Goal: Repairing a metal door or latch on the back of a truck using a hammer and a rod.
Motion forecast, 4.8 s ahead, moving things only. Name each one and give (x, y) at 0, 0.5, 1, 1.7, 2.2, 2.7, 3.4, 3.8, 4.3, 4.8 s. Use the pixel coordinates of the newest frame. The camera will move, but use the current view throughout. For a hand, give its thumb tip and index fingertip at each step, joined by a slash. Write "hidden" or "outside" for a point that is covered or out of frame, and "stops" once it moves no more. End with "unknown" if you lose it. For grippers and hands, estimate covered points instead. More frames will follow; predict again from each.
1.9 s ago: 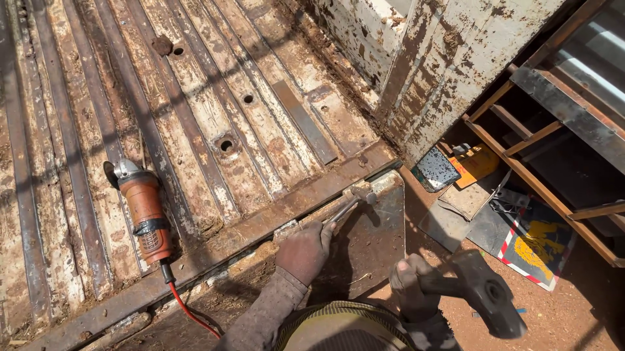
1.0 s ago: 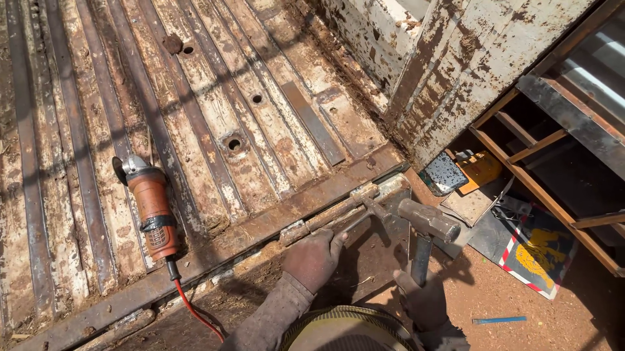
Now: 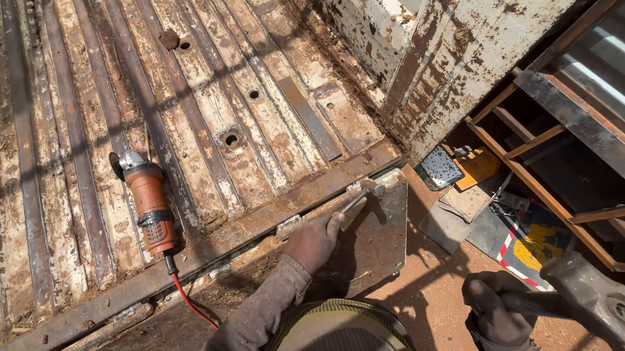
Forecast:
large sledge hammer with dark handle: (566, 304) (408, 216) (601, 319) (606, 314) (424, 242) (457, 261) (574, 321) (406, 223) (550, 337) (494, 253)
small metal-handled hammer: (354, 202) (359, 199) (364, 199) (360, 201) (359, 203) (357, 204) (367, 200) (366, 198) (362, 202) (365, 212)
left hand: (340, 217)/(329, 228) (347, 211)/(336, 216) (349, 210)/(335, 216) (347, 215)/(332, 220) (346, 216)/(328, 224) (343, 219)/(326, 225) (355, 213)/(338, 216) (356, 212)/(339, 215) (348, 215)/(331, 226) (352, 222)/(336, 237)
right hand: (474, 284)/(481, 298) (414, 252)/(423, 264) (531, 277)/(534, 297) (525, 283)/(530, 304) (407, 273)/(417, 284) (419, 255)/(421, 268) (483, 287)/(488, 304) (412, 256)/(416, 263) (464, 280)/(467, 280) (435, 254)/(441, 269)

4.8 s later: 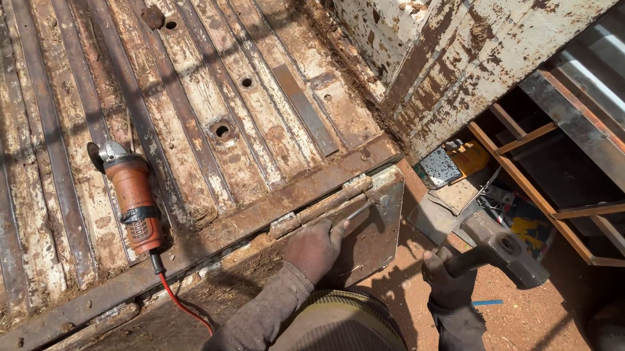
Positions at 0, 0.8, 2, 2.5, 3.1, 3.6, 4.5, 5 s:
large sledge hammer with dark handle: (483, 254) (605, 305) (481, 194) (406, 193) (453, 190) (501, 187) (456, 180) (456, 213)
small metal-handled hammer: (357, 213) (348, 192) (358, 192) (356, 194) (353, 192) (342, 188) (336, 191) (348, 203)
left hand: (344, 223)/(327, 237) (332, 207)/(326, 224) (339, 204)/(330, 218) (338, 203)/(327, 217) (334, 204)/(324, 216) (323, 200)/(315, 213) (317, 206)/(312, 212) (330, 216)/(316, 220)
right hand: (426, 254)/(431, 269) (505, 233)/(508, 248) (462, 252)/(477, 263) (437, 231)/(446, 245) (582, 231)/(582, 274) (467, 247)/(477, 264) (440, 242)/(451, 256) (522, 269)/(525, 270)

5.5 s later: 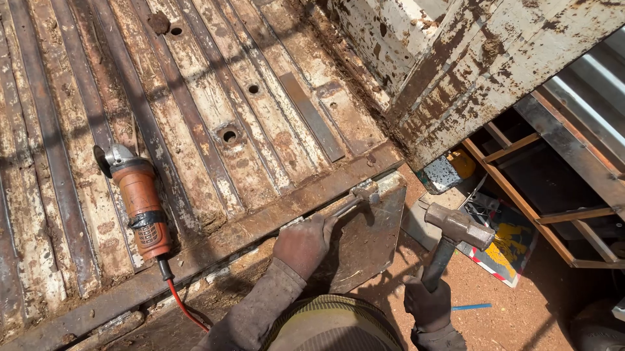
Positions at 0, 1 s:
large sledge hammer with dark handle: (448, 244) (542, 343)
right hand: (407, 275)/(414, 289) (473, 279)/(475, 293)

